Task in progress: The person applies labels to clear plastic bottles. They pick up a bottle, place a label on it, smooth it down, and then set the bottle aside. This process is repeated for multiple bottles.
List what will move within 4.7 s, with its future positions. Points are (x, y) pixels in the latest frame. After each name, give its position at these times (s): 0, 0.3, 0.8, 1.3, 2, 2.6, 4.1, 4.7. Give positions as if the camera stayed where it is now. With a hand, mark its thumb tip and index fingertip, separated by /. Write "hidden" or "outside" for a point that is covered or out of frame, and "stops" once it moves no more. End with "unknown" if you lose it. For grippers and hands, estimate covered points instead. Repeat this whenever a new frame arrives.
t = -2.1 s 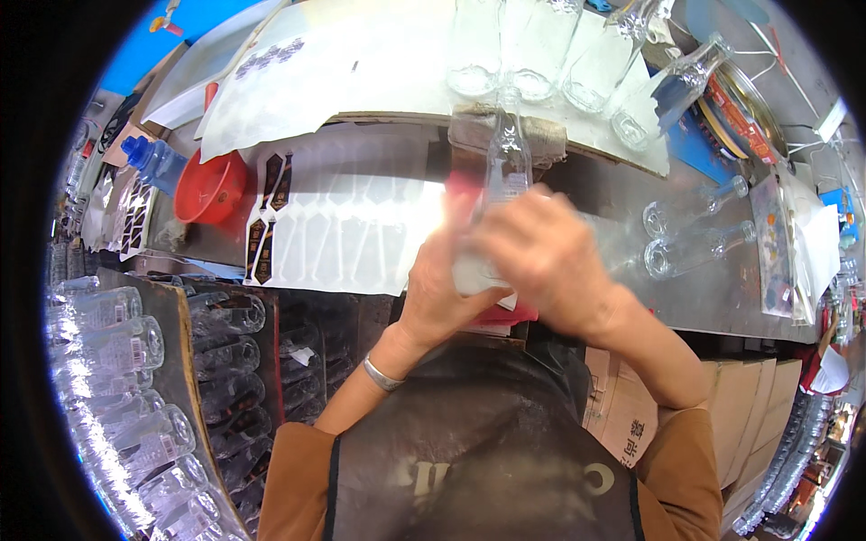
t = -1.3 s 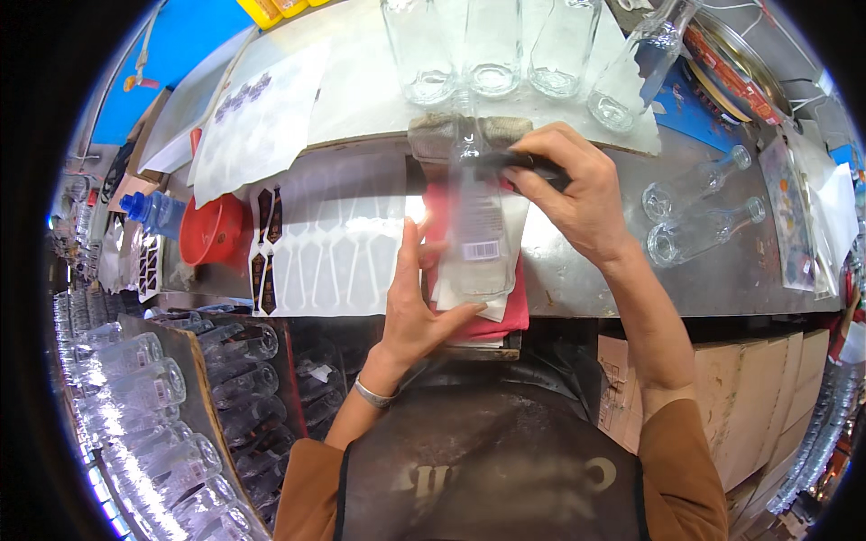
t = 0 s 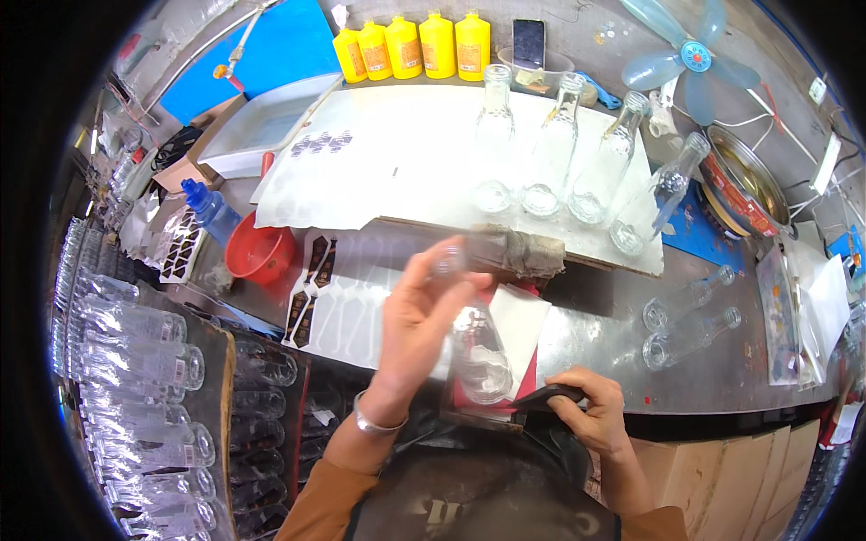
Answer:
clear bottle: (475, 338) (401, 131) (442, 103) (442, 116) stops
clear bottle: (495, 142) (495, 142) (495, 142) (461, 104) (508, 286) (522, 305) (507, 296) (502, 300)
black squeegee card: (548, 398) (554, 376) (553, 366) (576, 385) (530, 392) (559, 412) (548, 375) hidden
black necktie-shaped label: (304, 321) (304, 321) (304, 321) (304, 321) (304, 321) (303, 320) (520, 314) (516, 322)
left hand: (467, 280)/(458, 233) (391, 71)/(381, 55) (442, 49)/(416, 38) (481, 100)/(478, 84) (496, 333)/(486, 295) (335, 350)/(305, 329) (511, 347)/(516, 317) (512, 324)/(518, 275)
right hand: (550, 401)/(548, 380) (562, 378)/(561, 361) (560, 370)/(561, 352) (584, 353)/(567, 355) (504, 340)/(523, 306) (557, 356)/(560, 327) (523, 317)/(529, 296) (519, 319)/(525, 293)

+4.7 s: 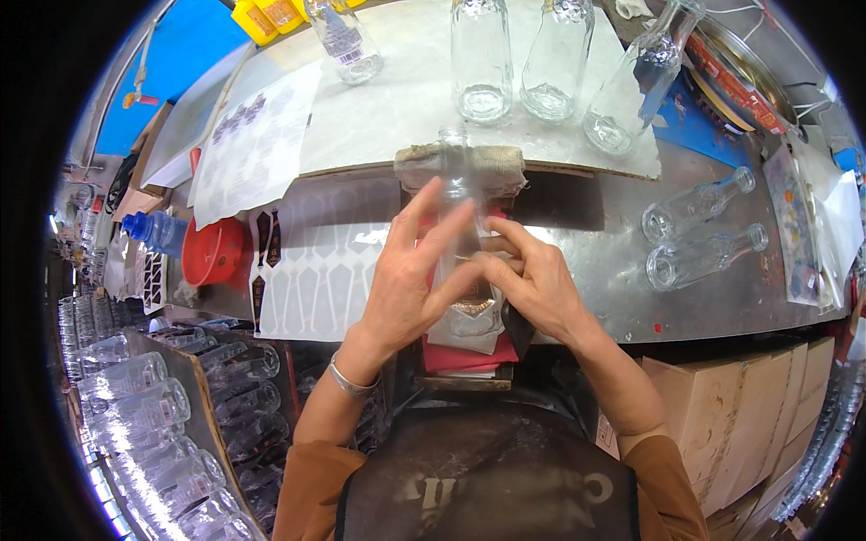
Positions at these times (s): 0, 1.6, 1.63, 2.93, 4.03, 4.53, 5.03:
black squeegee card: hidden (545, 307) (553, 289) (528, 265) (522, 257) (522, 265) (498, 149)
left hand: (473, 267)/(468, 205) (467, 294)/(439, 230) (468, 294)/(440, 230) (449, 181)/(461, 195) (443, 181)/(471, 203) (444, 191)/(471, 202) (395, 211)/(429, 209)
right hand: (480, 259)/(487, 222) (538, 240)/(522, 240) (559, 224)/(535, 231) (502, 187)/(486, 215) (465, 188)/(490, 235) (470, 196)/(478, 230) (494, 155)/(486, 126)

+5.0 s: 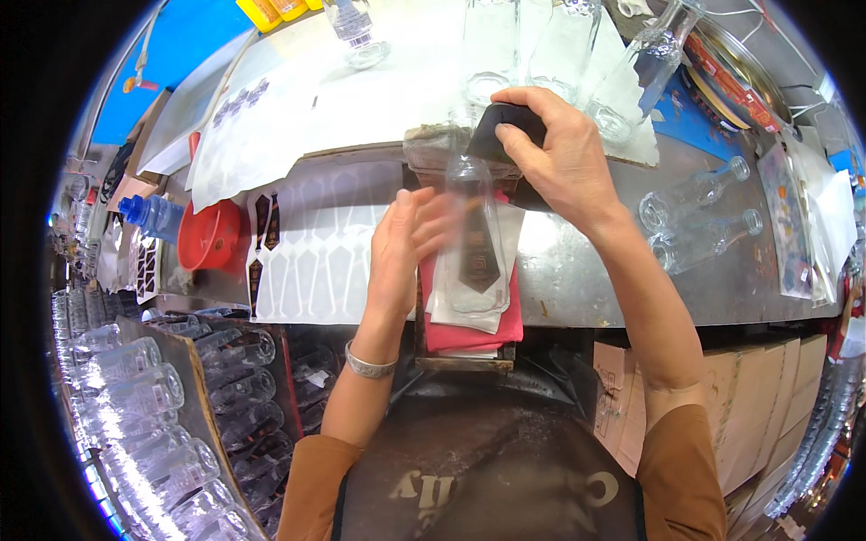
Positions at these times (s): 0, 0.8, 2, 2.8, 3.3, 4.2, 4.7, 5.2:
black squeegee card: (503, 131) (454, 323) hidden (508, 302) (534, 276) (574, 296) (570, 306) (570, 312)
black necktie-shaped label: (476, 249) (476, 249) (480, 249) (474, 247) (471, 242) (467, 231) stops
clear barcode label: (257, 91) (257, 91) (257, 91) (257, 91) (257, 91) (257, 91) (255, 101) (280, 100)
clear barcode label: (240, 100) (240, 100) (240, 100) (240, 100) (240, 100) (232, 103) (240, 109) (264, 108)
left hand: (400, 190)/(431, 192) (383, 216)/(395, 203) (473, 316)/(411, 234) (473, 317)/(430, 237) (486, 313)/(403, 229) (278, 105)/(248, 102) (285, 114)/(259, 110) (304, 124)/(294, 111)
right hand: (500, 136)/(492, 109) (474, 298)/(454, 280) (470, 339)/(474, 332) (502, 281)/(492, 268) (536, 261)/(515, 261) (556, 277)/(557, 253) (548, 291)/(550, 264) (548, 296)/(553, 269)

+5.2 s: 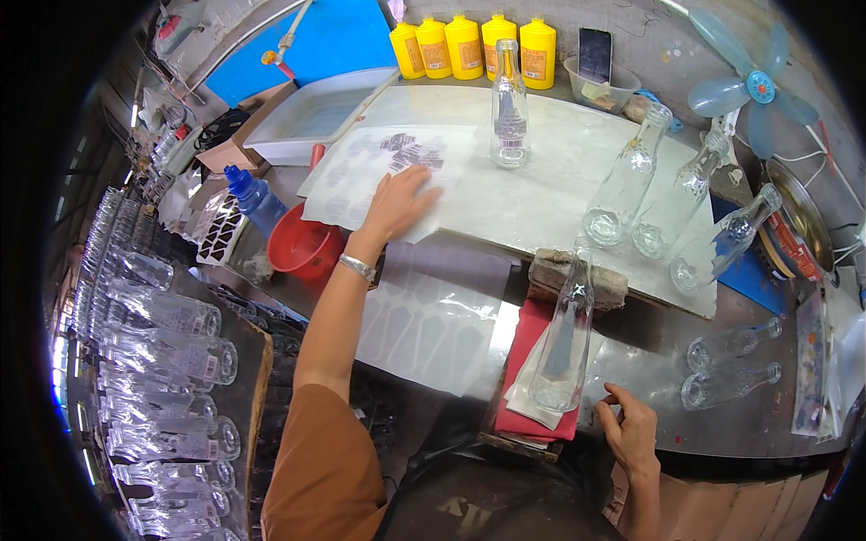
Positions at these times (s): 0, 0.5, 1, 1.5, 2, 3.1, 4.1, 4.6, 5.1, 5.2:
black squeegee card: (613, 425) (636, 413) hidden hidden hidden (603, 443) (581, 424) stops
clear barcode label: (425, 161) (429, 167) (429, 167) (420, 185) (411, 187) (580, 373) (564, 347) stops
clear barcode label: (405, 160) (408, 162) (412, 164) (400, 190) (388, 198) (385, 207) stops
clear barcode label: (396, 142) (389, 151) (378, 159) stops
left hand: (438, 193)/(428, 174) (395, 165)/(386, 162) (416, 183)/(407, 166) (403, 217)/(388, 192) (410, 232)/(383, 205) (562, 377)/(564, 373) (558, 366)/(568, 318) stops
right hand: (599, 408)/(609, 387) (625, 393)/(631, 373) (465, 227)/(466, 213) (441, 193)/(436, 185) (418, 186)/(420, 186) (593, 378)/(585, 380) (570, 364)/(581, 341) stops

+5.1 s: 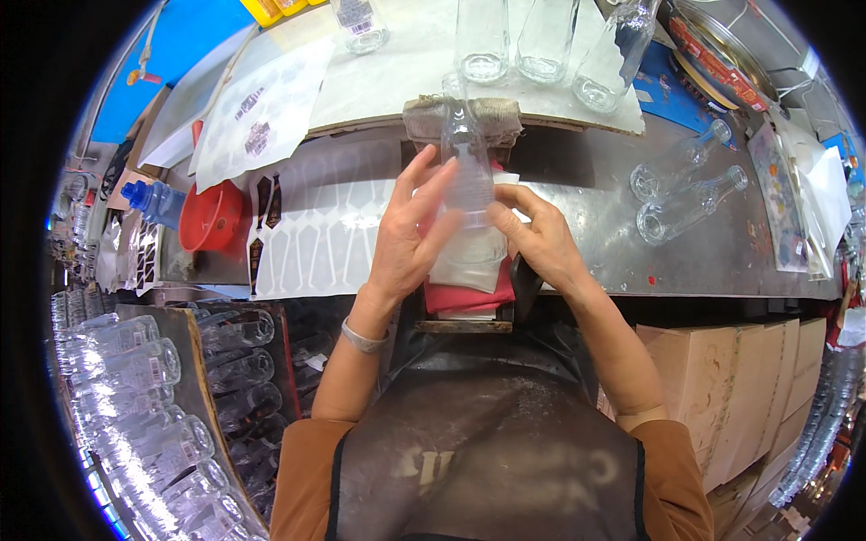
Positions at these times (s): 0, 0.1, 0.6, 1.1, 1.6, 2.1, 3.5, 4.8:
clear bottle: (468, 183) (467, 185) (467, 182) (470, 182) (471, 191) (483, 204) (464, 199) (345, 47)
black squeegee card: (524, 281) (523, 283) (523, 283) (558, 221) (481, 164) hidden hidden (530, 275)
clear barcode label: (471, 200) (470, 202) (469, 202) (474, 203) (479, 208) (493, 212) (466, 213) hidden
left hand: (461, 215)/(456, 165) (463, 217)/(457, 167) (467, 221)/(459, 169) (469, 220)/(460, 169) (470, 223)/(438, 154) (490, 270)/(412, 182) (443, 106)/(423, 77) outside
right hand: (487, 213)/(492, 191) (486, 214)/(491, 193) (484, 217)/(490, 193) (569, 178)/(551, 182) (493, 141)/(481, 108) (448, 151)/(447, 149) (471, 185)/(469, 174) (533, 280)/(527, 260)

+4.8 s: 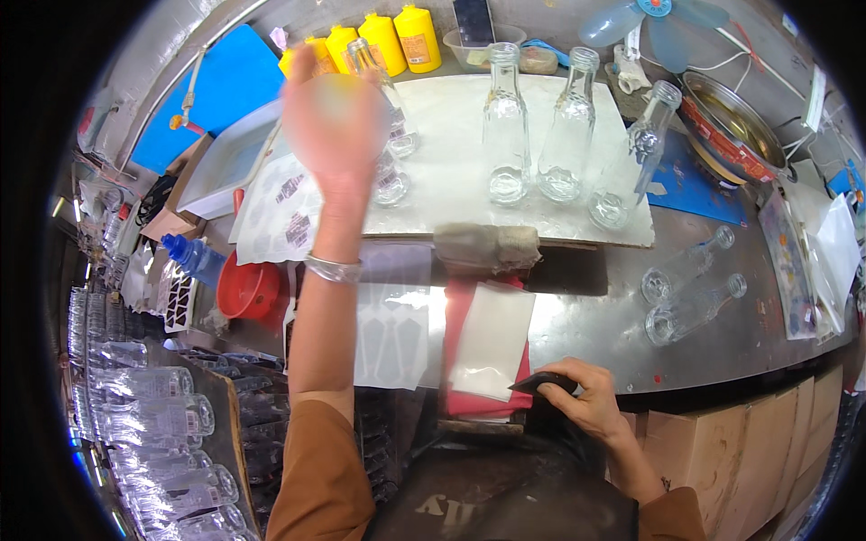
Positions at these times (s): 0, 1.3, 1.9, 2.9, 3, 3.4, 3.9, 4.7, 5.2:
clear bottle: (506, 131) (489, 300) stops
black squeegee card: (541, 384) (529, 397) (572, 402) (568, 406) (569, 405) (547, 405) (546, 402) (534, 382) (544, 402)
black necktie-shaped label: (310, 294) (310, 294) (305, 287) (330, 356) (330, 359) (395, 314) (492, 330) stops
left hand: (391, 76)/(317, 47) (481, 351)/(467, 308) (352, 308)/(319, 294) (346, 384)/(339, 367) (344, 384)/(339, 370) (388, 323)/(396, 324) (486, 371)/(484, 359) (494, 336)/(491, 284) (489, 351)/(468, 291)
right hand: (543, 388)/(539, 371) (503, 337)/(511, 305) (559, 345)/(554, 329) (554, 355)/(548, 343) (555, 355)/(550, 344) (537, 366)/(535, 341) (527, 362)/(524, 332) (504, 328)/(509, 296) (510, 349)/(514, 311)

